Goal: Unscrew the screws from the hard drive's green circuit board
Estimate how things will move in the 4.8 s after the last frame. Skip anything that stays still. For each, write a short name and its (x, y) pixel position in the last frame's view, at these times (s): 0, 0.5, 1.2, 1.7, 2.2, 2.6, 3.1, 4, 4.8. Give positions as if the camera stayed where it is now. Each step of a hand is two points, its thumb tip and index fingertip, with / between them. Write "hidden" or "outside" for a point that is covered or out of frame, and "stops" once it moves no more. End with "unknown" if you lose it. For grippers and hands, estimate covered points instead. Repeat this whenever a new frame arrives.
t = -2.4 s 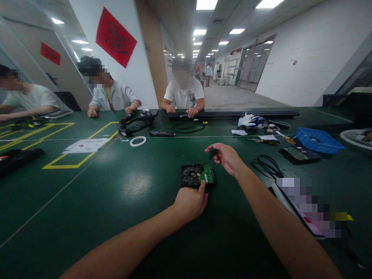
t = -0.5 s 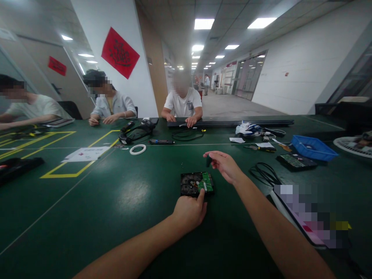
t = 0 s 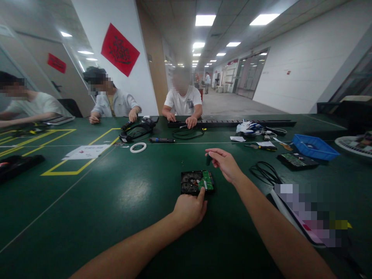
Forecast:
right hand: (210, 153)/(207, 151) (210, 153)/(209, 153) (208, 154)/(209, 150) (209, 155)/(206, 146) (211, 155)/(209, 145) stops

